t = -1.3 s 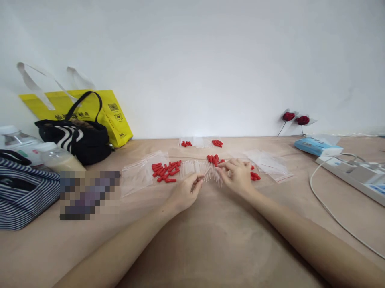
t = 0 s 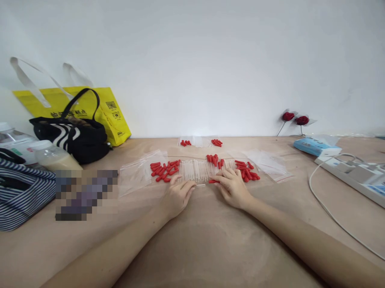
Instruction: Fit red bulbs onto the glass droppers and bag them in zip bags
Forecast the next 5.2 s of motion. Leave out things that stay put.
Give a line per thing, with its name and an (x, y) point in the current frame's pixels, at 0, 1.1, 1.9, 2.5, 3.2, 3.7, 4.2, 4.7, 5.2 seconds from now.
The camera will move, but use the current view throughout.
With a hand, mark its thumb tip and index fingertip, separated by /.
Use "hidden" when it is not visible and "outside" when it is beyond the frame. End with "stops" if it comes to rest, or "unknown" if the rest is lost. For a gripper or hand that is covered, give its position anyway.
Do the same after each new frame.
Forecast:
clear glass dropper tube: (198, 186) (201, 191) (200, 191) (203, 185) (227, 166) (219, 173) (221, 174) hidden hidden
red rubber bulb: (213, 182) (213, 191) (211, 191) (213, 176) (225, 154) (219, 159) stops
clear glass dropper tube: hidden hidden hidden hidden hidden hidden (230, 171) (215, 169) (202, 184)
left hand: (193, 187)/(197, 188) (190, 192)/(203, 191) (195, 191)/(203, 191) (200, 190)/(199, 196) (202, 192)/(203, 191) (202, 192)/(202, 195) (202, 192)/(202, 196) (202, 191)/(204, 186) (201, 188)/(205, 185)
right hand: (216, 183)/(210, 178) (209, 194)/(208, 194) (208, 194)/(206, 192) (208, 182)/(213, 179) (220, 161)/(222, 157) (220, 163)/(222, 162) (226, 167)/(228, 169) (214, 172)/(216, 177) (201, 184)/(203, 188)

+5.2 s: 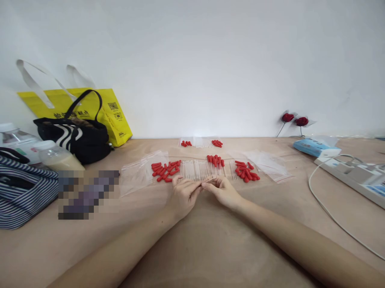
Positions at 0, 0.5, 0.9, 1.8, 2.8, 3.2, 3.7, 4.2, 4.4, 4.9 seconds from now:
clear glass dropper tube: (203, 183) (203, 182) (203, 184) (205, 185) (203, 192) (205, 192) (206, 195) (205, 194) (204, 190) (207, 183)
red rubber bulb: hidden (252, 174) (252, 172) (218, 186) (215, 193) (214, 192) (213, 195) (213, 194) (215, 187) (218, 176)
left hand: (202, 187)/(205, 185) (195, 184)/(201, 183) (196, 186)/(202, 185) (197, 186)/(203, 187) (202, 191)/(204, 193) (202, 192)/(206, 193) (203, 194)/(206, 197) (203, 193)/(206, 194) (203, 192)/(207, 190) (204, 192)/(208, 185)
right hand: (202, 184)/(203, 187) (246, 172)/(250, 172) (248, 170)/(249, 172) (217, 188)/(212, 188) (214, 196)/(207, 193) (213, 194)/(210, 192) (213, 197)/(207, 196) (213, 194)/(210, 193) (212, 196)/(212, 181) (213, 174)/(212, 175)

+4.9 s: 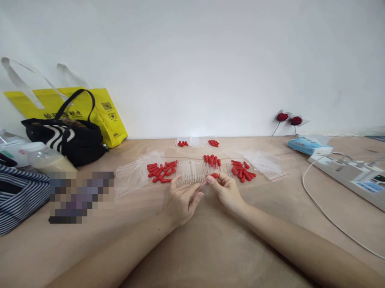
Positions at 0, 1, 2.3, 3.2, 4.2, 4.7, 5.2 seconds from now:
clear glass dropper tube: (203, 183) (223, 173) (223, 173) (223, 173) hidden hidden hidden
red rubber bulb: (214, 176) (221, 163) stops
clear glass dropper tube: hidden (229, 170) (202, 183) (199, 188) (201, 186) (201, 190) (201, 191)
red rubber bulb: hidden hidden hidden (234, 160) (211, 186) (212, 190) (211, 190)
left hand: (200, 192)/(204, 185) (199, 191)/(202, 190) (194, 187)/(199, 186) (195, 189)/(200, 190) (193, 188)/(202, 186) (195, 192)/(204, 191) (198, 192)/(203, 191)
right hand: (208, 175)/(208, 175) (225, 162)/(229, 162) (214, 170)/(213, 171) (237, 161)/(238, 165) (209, 189)/(205, 187) (209, 193)/(206, 193) (208, 194)/(204, 191)

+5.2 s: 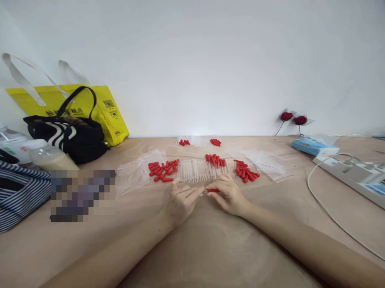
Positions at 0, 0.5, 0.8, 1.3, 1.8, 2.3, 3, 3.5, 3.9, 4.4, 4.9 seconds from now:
clear glass dropper tube: (202, 190) (203, 193) (203, 186) (230, 166) (224, 171) (223, 172) hidden hidden hidden hidden hidden
red rubber bulb: (213, 190) (216, 191) (215, 179) (232, 153) (223, 158) stops
clear glass dropper tube: hidden hidden hidden hidden hidden (231, 173) (202, 182) stops
red rubber bulb: hidden hidden hidden hidden hidden hidden hidden (242, 167) (239, 169) (217, 175) (214, 185)
left hand: (200, 191)/(205, 190) (201, 192)/(203, 194) (200, 188)/(202, 191) (199, 187)/(204, 190) (199, 187)/(203, 192) (200, 189)/(203, 194) (201, 188)/(202, 181) (194, 185)/(199, 186) (193, 186)/(201, 185) (195, 186)/(199, 187) (192, 187)/(203, 184)
right hand: (209, 194)/(206, 191) (211, 194)/(210, 194) (209, 189)/(209, 177) (227, 160)/(233, 152) (223, 161)/(226, 161) (224, 165)/(228, 170) (203, 179)/(204, 182) (233, 171)/(233, 168) (235, 170)/(235, 171) (221, 178)/(221, 179) (215, 188)/(208, 185)

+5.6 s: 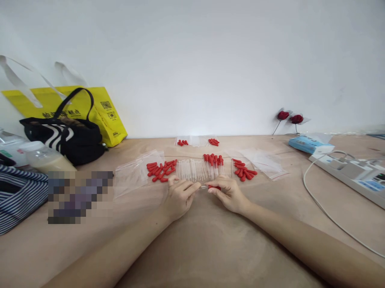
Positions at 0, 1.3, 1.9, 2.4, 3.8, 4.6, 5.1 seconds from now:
clear glass dropper tube: (202, 187) (201, 192) (200, 187) (226, 171) stops
red rubber bulb: (213, 187) (213, 191) (211, 182) (230, 159) (225, 161) stops
clear glass dropper tube: hidden hidden hidden hidden (232, 167) (199, 183) (200, 184)
right hand: (209, 190)/(203, 187) (208, 196)/(205, 193) (209, 188)/(207, 179) (226, 158)/(227, 157) (229, 157)/(232, 163) (202, 179)/(202, 180) (245, 171)/(249, 174)

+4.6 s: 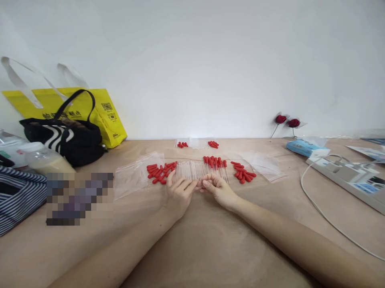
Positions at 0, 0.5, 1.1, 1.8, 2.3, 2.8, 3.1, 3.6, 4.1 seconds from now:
clear glass dropper tube: (200, 185) (201, 186) (202, 185) (202, 184) (203, 185) (204, 190) stops
red rubber bulb: hidden (251, 174) (234, 170) (212, 183) (215, 184) (216, 191) stops
left hand: (196, 185)/(200, 184) (193, 185)/(197, 187) (193, 185)/(198, 186) (193, 185)/(198, 185) (190, 189)/(201, 187) (190, 190)/(201, 190) (196, 193)/(204, 193) stops
right hand: (203, 181)/(203, 182) (245, 174)/(249, 176) (234, 174)/(233, 176) (213, 185)/(209, 186) (213, 188)/(209, 188) (213, 194)/(209, 192) (210, 195)/(203, 193) (215, 195)/(213, 191) (211, 195)/(210, 192)

